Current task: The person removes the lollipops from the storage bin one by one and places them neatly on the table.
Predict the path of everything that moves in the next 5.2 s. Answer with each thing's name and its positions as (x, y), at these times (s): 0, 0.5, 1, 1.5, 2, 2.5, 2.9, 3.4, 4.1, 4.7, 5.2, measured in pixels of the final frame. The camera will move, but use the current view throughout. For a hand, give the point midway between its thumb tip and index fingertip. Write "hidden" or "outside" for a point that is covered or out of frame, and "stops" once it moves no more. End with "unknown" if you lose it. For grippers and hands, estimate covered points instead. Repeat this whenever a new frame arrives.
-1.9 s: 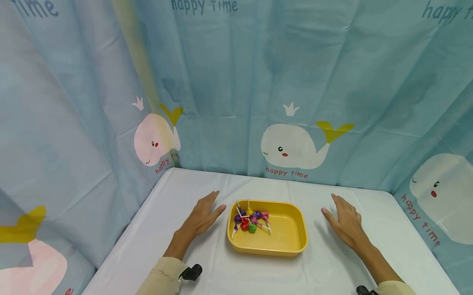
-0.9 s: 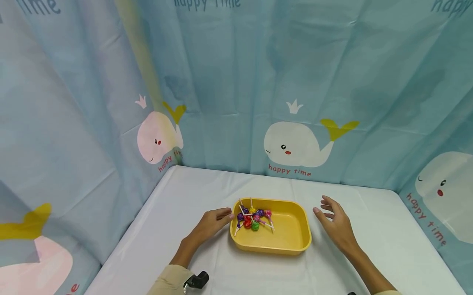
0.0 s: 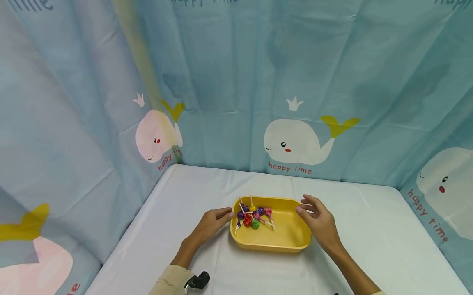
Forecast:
right hand: (297, 203) (286, 204) (278, 205) (273, 205) (268, 206) (266, 209) (264, 213) (263, 216) (263, 219) (268, 222) (271, 221)

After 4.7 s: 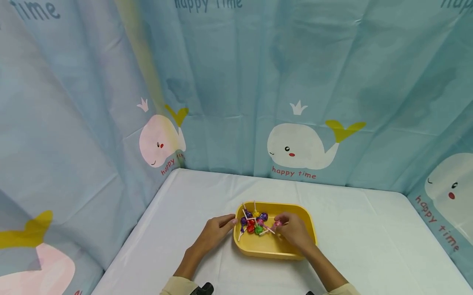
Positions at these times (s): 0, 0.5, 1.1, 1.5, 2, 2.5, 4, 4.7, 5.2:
pink lollipop: (277, 224) (281, 223) (284, 220) (289, 218) (297, 216) (305, 215) (334, 220) (339, 223) (342, 224)
right hand: (272, 228) (275, 226) (279, 222) (283, 220) (291, 217) (300, 214) (330, 219) (337, 223) (340, 225)

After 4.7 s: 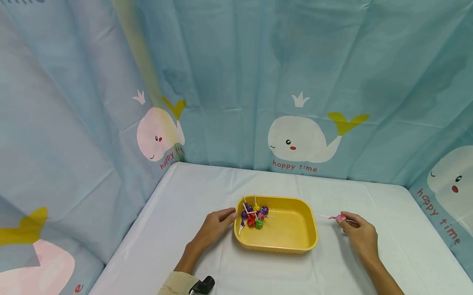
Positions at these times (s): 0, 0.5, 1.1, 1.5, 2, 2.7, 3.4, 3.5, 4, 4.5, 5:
right hand: (338, 218) (341, 219) (340, 220) (340, 219) (341, 217) (330, 211) (316, 208) (314, 207) (303, 209) (293, 209) (282, 209)

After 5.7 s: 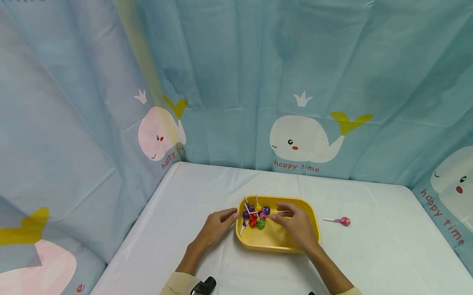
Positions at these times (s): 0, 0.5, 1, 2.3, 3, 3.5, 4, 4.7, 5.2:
pink lollipop: (262, 216) (262, 216) (262, 216) (262, 217) (262, 219) (266, 219) (270, 216) (279, 216) (287, 213)
right hand: (270, 212) (263, 213) (259, 215) (259, 220) (257, 222) (259, 222) (263, 218) (273, 216) (281, 213)

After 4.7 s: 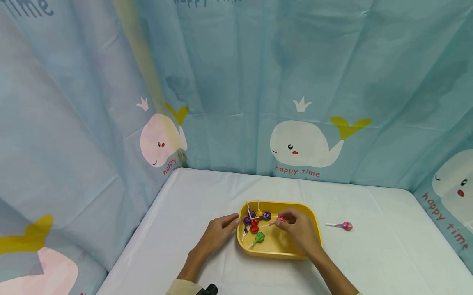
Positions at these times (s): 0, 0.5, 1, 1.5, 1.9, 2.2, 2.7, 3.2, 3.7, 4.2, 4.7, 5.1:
pink lollipop: (280, 220) (288, 218) (303, 217) (315, 219) (322, 220) (331, 222) (343, 225) (349, 231) stops
right hand: (274, 221) (282, 218) (296, 216) (308, 217) (316, 219) (326, 221) (339, 225) (346, 230) (350, 234) (350, 233) stops

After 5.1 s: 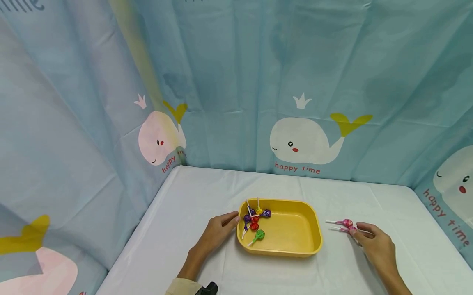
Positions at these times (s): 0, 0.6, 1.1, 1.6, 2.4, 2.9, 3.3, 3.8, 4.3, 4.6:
right hand: (353, 229) (349, 225) (337, 221) (326, 217) (309, 216) (298, 218) (288, 218) (277, 218) (270, 219) (265, 221)

